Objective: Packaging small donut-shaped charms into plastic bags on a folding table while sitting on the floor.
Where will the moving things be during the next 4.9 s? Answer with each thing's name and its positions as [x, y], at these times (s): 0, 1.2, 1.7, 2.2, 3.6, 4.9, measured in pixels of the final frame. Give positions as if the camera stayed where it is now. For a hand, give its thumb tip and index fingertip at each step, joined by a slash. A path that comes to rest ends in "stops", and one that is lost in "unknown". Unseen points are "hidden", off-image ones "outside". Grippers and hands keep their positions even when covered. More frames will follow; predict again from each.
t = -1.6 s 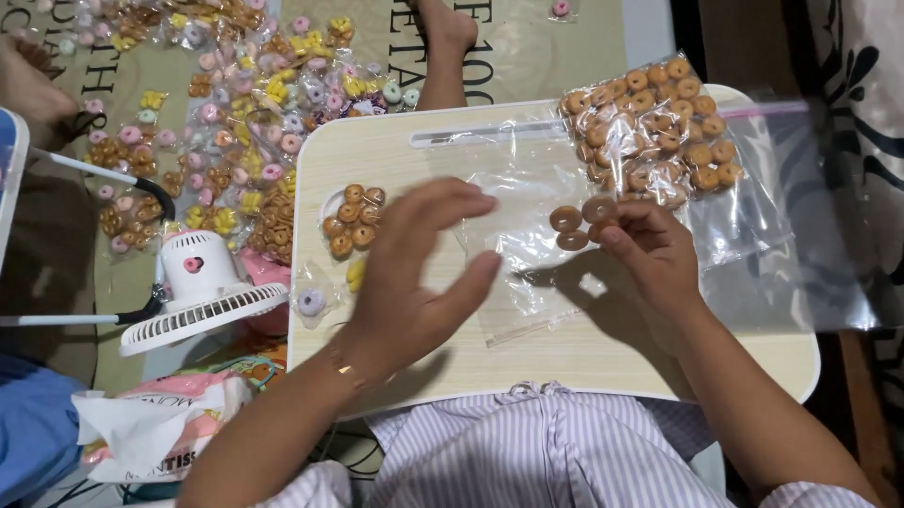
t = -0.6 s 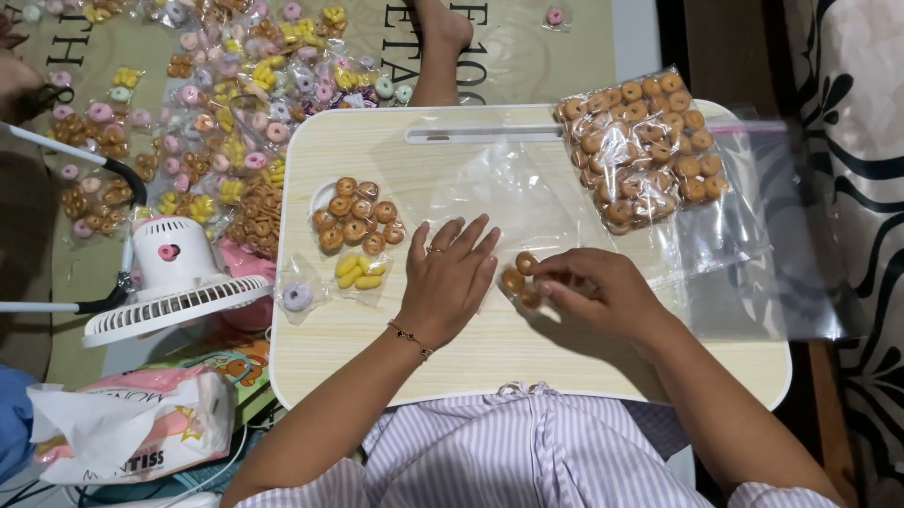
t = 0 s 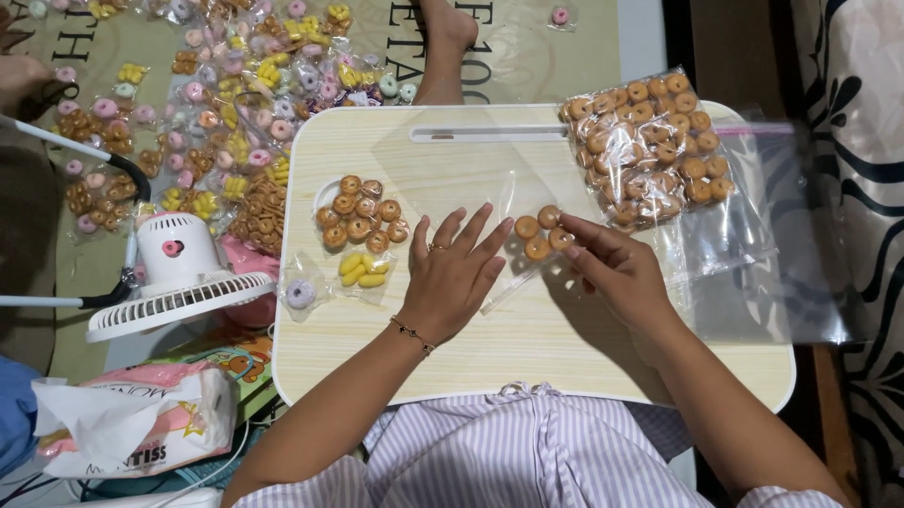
small packet of four brown donut charms: [544, 233] [519, 241] [522, 233] stops
large clear plastic bag: [487, 212] [504, 214] [505, 212] hidden [509, 214] [509, 222]
left hand: [500, 261]/[511, 222] [511, 278]/[529, 240] [513, 276]/[530, 240] unknown
right hand: [566, 258]/[563, 223] [511, 297]/[509, 261] [511, 295]/[508, 257] [510, 294]/[511, 257] [513, 293]/[513, 253] [523, 289]/[515, 252]

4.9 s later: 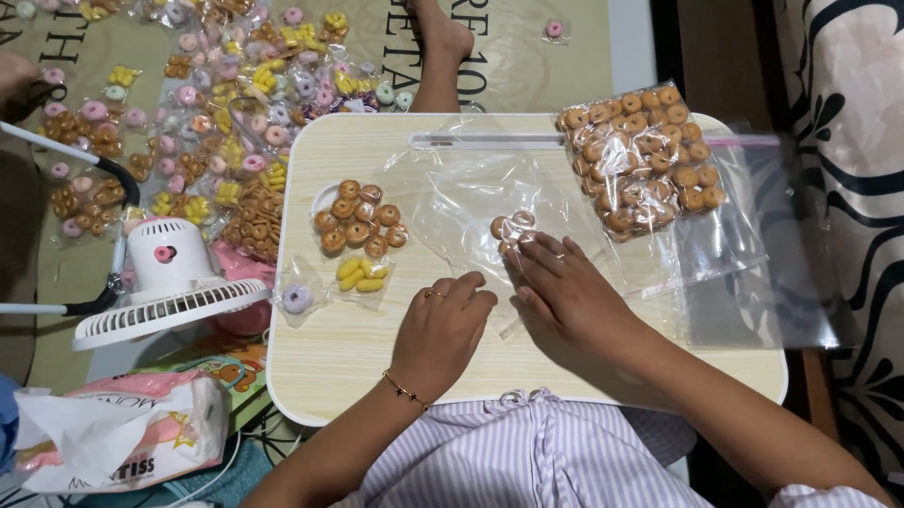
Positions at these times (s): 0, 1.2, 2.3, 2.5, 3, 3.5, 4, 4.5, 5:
small packet of four brown donut charms: [516, 233] [498, 211] [478, 178] [477, 172] [481, 175] [484, 187] [482, 175] stops
large clear plastic bag: [504, 226] [494, 235] [496, 243] [496, 243] [506, 261] [514, 272] [517, 265] [522, 263] [527, 265]
left hand: [481, 307]/[492, 297] [491, 318]/[502, 319] [498, 326]/[504, 329] [500, 328]/[506, 329] [516, 371]/[518, 361] [469, 229]/[466, 192] unknown
right hand: [518, 292]/[509, 256] [499, 273]/[494, 232] [478, 239]/[478, 200] [474, 234]/[476, 192] [479, 245]/[480, 194] [480, 257]/[475, 208] [481, 247]/[483, 204] [488, 251]/[492, 203] [600, 376]/[584, 341]

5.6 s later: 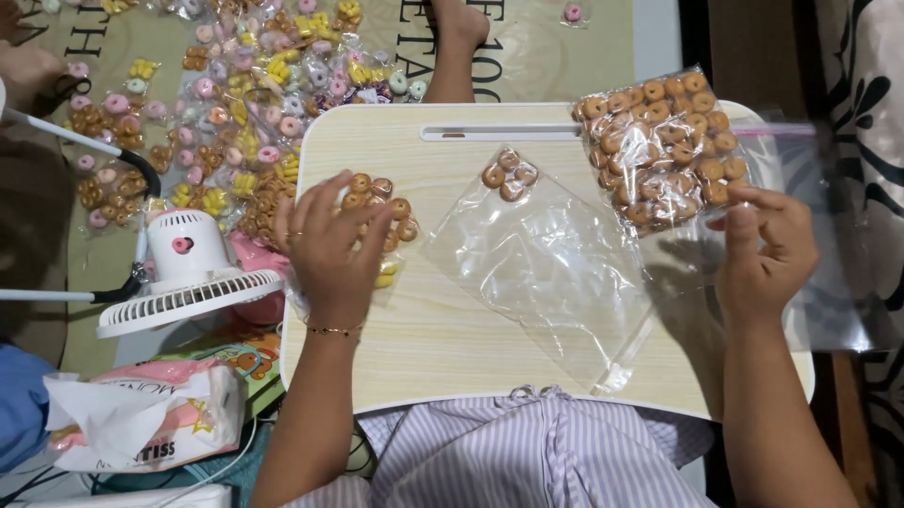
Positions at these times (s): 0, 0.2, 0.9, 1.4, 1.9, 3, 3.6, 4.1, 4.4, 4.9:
small packet of four brown donut charms: [369, 192] [369, 192] [371, 196] [379, 197] [542, 255] [528, 264] [513, 267] [534, 252] [523, 251] [521, 260]
left hand: [395, 212]/[385, 210] [351, 193]/[338, 202] [397, 223]/[376, 185] [388, 216]/[384, 189] [507, 247]/[520, 227] [528, 267]/[526, 249] [526, 268]/[512, 227] [529, 267]/[522, 263] [521, 266]/[508, 266] [530, 281]/[520, 275]
right hand: [728, 207]/[713, 230] [709, 201]/[706, 209] [676, 214]/[679, 208] [678, 213]/[680, 204] [586, 247]/[581, 214] [570, 252]/[554, 249] [538, 278]/[532, 258] [545, 271]/[547, 249] [531, 281]/[534, 263] [549, 264]/[545, 249]

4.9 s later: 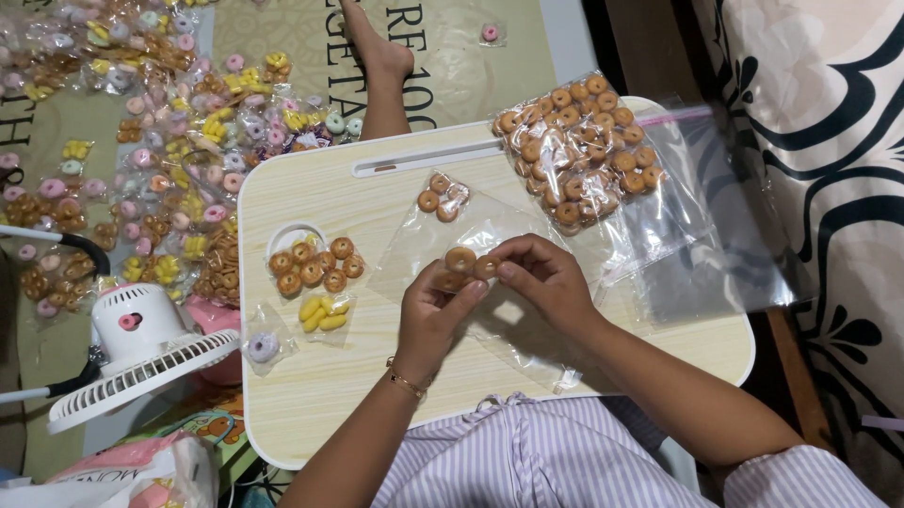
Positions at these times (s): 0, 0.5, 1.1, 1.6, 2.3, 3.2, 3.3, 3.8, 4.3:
left hand: [481, 288]/[471, 284] [487, 285]/[480, 279] [490, 288]/[486, 283] [488, 286]/[484, 281] [485, 285]/[480, 276] [476, 275]/[476, 267] [475, 275]/[477, 270] [493, 286]/[484, 264] [463, 267]/[465, 255]

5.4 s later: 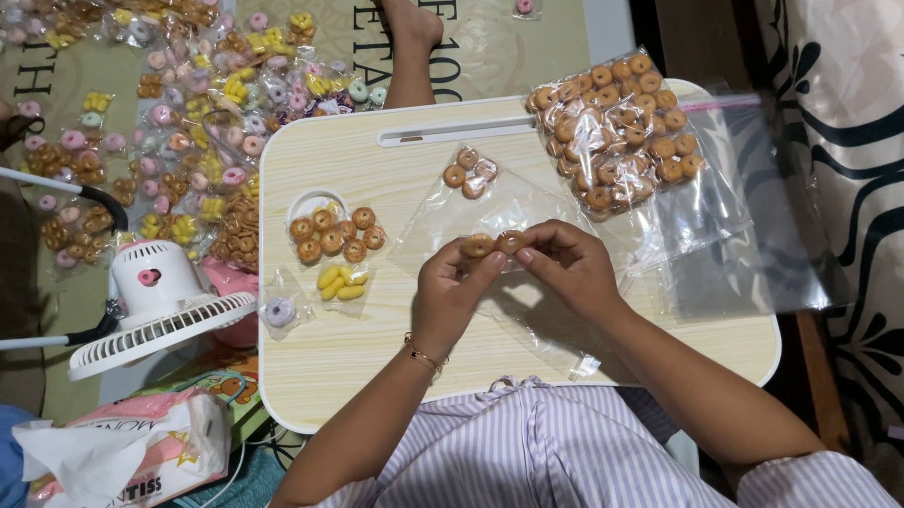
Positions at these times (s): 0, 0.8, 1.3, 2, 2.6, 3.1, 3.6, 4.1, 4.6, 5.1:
small packet of four brown donut charms: [494, 251] [504, 239] [504, 239] [504, 239] [507, 237] [519, 243] [581, 214] [655, 289] [580, 284] [557, 273]
left hand: [501, 259]/[495, 254] [495, 253]/[500, 257] [494, 253]/[500, 257] [495, 253]/[500, 259] [497, 253]/[502, 253] [505, 259]/[504, 258] [568, 324]/[564, 307] [550, 295]/[548, 287] [555, 303]/[556, 295] [495, 233]/[498, 193]
right hand: [516, 257]/[514, 241] [535, 237]/[531, 234] [534, 236]/[531, 234] [535, 234]/[534, 233] [533, 233]/[532, 231] [542, 231]/[532, 230] [620, 202]/[606, 202] [686, 283]/[698, 248] [594, 299]/[590, 280] [568, 323]/[539, 281]

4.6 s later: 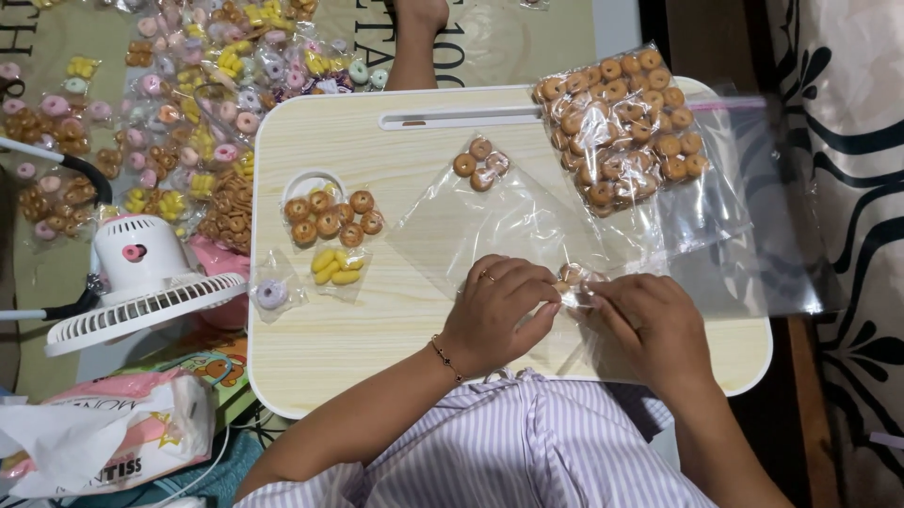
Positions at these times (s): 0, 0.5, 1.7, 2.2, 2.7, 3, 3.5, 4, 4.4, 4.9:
large clear plastic bag: [511, 251] [521, 258] [529, 261] [534, 262] stops
small packet of four brown donut charms: [579, 286] [558, 274] [504, 220] [504, 216] [503, 212] [500, 204] hidden hidden hidden hidden
left hand: [555, 304]/[557, 296] [498, 231]/[503, 190] [490, 210]/[482, 178] [493, 221]/[488, 184] [493, 225]/[495, 181] unknown
right hand: [594, 302]/[590, 283] [565, 325]/[538, 281] [506, 261]/[503, 232] [506, 249]/[503, 210] [506, 246]/[506, 236] [502, 245]/[492, 204] [494, 255]/[482, 222] [490, 258]/[482, 218] [486, 252]/[481, 226] [490, 254]/[488, 224]

